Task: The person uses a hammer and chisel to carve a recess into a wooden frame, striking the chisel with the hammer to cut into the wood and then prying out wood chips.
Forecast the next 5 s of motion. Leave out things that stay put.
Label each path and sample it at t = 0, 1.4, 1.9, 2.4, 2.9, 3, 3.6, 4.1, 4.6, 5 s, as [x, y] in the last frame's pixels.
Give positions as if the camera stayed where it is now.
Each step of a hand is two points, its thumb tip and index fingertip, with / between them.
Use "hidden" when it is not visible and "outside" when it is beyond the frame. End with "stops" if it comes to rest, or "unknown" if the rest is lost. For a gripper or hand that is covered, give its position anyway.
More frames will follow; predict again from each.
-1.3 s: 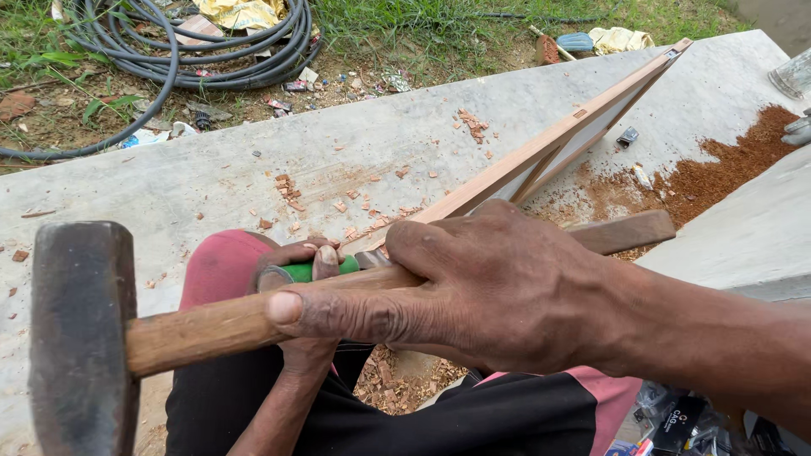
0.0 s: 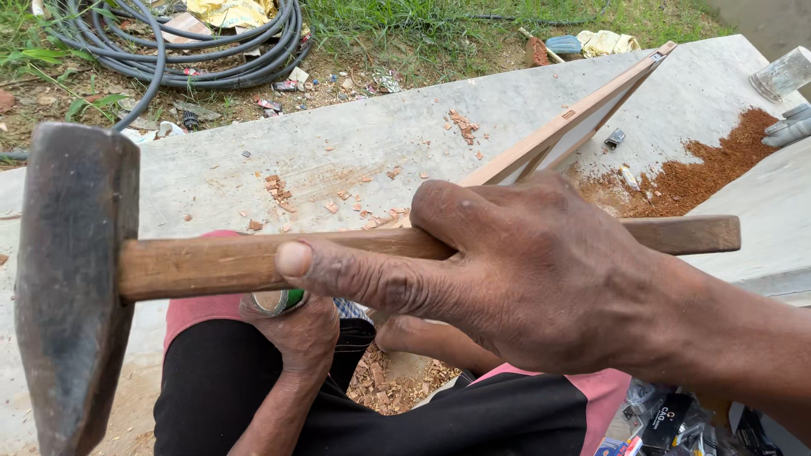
wooden-handled steel hammer: [253, 263] [264, 317] [373, 278] [385, 263] [332, 229] [349, 213] [370, 209] [472, 208] [550, 259] [540, 274]
green-handled chisel: [286, 300] [347, 260] [347, 260] [359, 246] [341, 261] [359, 250] [367, 243] [393, 210] [348, 250] [344, 246]
left hand: [323, 259]/[294, 255] [337, 259]/[313, 252] [339, 252]/[319, 249] [354, 245]/[333, 240] [361, 241]/[337, 229] [355, 235]/[335, 234] [374, 226]/[351, 222] [371, 170]/[359, 175] [320, 209]/[307, 214] [311, 207]/[291, 211]
right hand: [392, 361]/[301, 273] [377, 365]/[295, 320] [382, 370]/[328, 280] [397, 345]/[339, 265] [423, 346]/[360, 236] [442, 300]/[379, 216] [440, 299]/[386, 222] [516, 273]/[503, 205] [555, 290]/[566, 243] [546, 300]/[552, 259]

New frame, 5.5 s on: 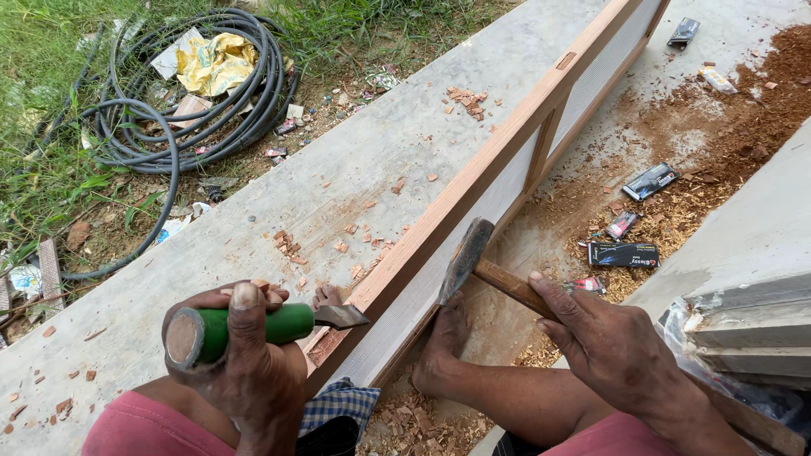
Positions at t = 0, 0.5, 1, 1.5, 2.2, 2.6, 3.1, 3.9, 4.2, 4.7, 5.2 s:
wooden-handled steel hammer: [530, 295] [337, 307] [323, 264] [386, 265] [562, 266] [558, 290] [560, 306] [562, 305] [570, 306] stops
green-handled chisel: [285, 323] [253, 331] [299, 271] [262, 306] [263, 276] [282, 271] [333, 262] [404, 261] [436, 257] [319, 254] [375, 255]
left hand: [250, 289]/[233, 299] [295, 292]/[255, 284] [327, 242]/[315, 245] [263, 266]/[250, 274] [289, 260]/[275, 221] [321, 229]/[293, 213] [383, 248]/[361, 232] [448, 249]/[436, 218] [456, 268]/[451, 236] [348, 219]/[317, 189] [413, 218]/[406, 193]
right hand: [545, 331]/[533, 271] [378, 346]/[238, 306] [389, 315]/[321, 236] [429, 315]/[367, 237] [575, 302]/[573, 244] [570, 317]/[567, 273] [573, 329]/[564, 282] [575, 330]/[570, 289] [577, 329]/[575, 289] [575, 328]/[572, 292] [574, 330]/[569, 293]

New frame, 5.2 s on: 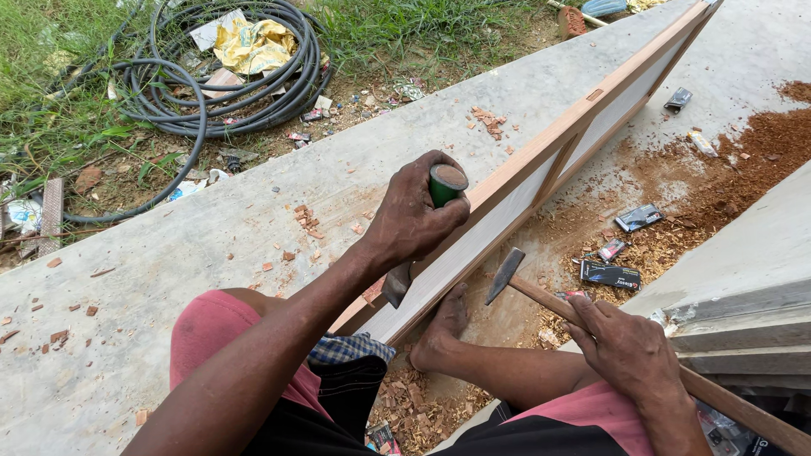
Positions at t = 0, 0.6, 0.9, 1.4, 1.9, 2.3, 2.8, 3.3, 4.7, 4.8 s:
wooden-handled steel hammer: [565, 310] [580, 263] [555, 219] [549, 220] [551, 237] [545, 231] [613, 182] [620, 211] [543, 241] [551, 218]
green-handled chisel: [423, 228] [435, 223] [439, 219] [433, 225] [439, 231] [433, 230] stops
left hand: [462, 201]/[457, 180] [478, 195]/[472, 178] [477, 192]/[479, 181] [474, 197]/[473, 186] [477, 204]/[481, 190] [477, 206]/[472, 199] [477, 214]/[472, 205] [476, 215]/[471, 210] [479, 200]/[473, 192] [478, 202]/[472, 194]
right hand: [570, 327]/[569, 294] [579, 286]/[582, 237] [553, 234]/[548, 184] [545, 233]/[542, 185] [528, 245]/[528, 187] [542, 246]/[536, 202] [608, 189]/[614, 145] [614, 227]/[621, 179] [538, 252]/[532, 191] [559, 238]/[556, 177]

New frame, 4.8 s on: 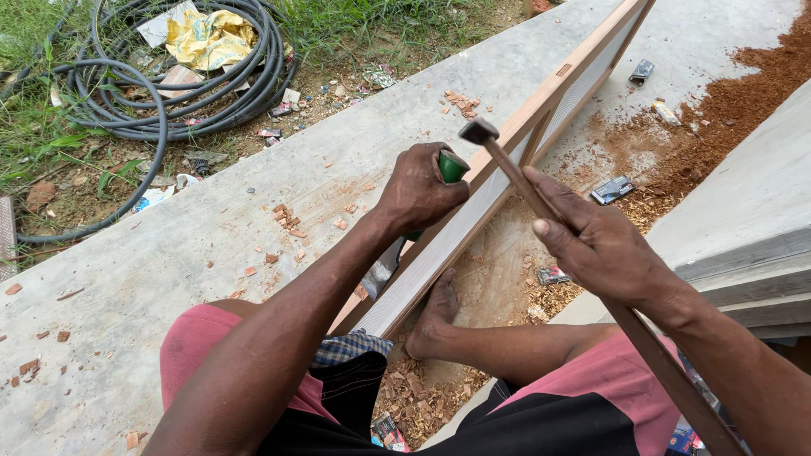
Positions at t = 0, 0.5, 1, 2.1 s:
wooden-handled steel hammer: [535, 200] [583, 161] [531, 205] [650, 223]
green-handled chisel: [417, 223] [422, 218] [415, 224] [331, 201]
left hand: [461, 188]/[454, 180] [460, 187]/[454, 182] [456, 197]/[454, 188] [373, 155]/[352, 155]
right hand: [544, 220]/[537, 159] [545, 215]/[542, 155] [539, 215]/[529, 162] [640, 250]/[652, 192]

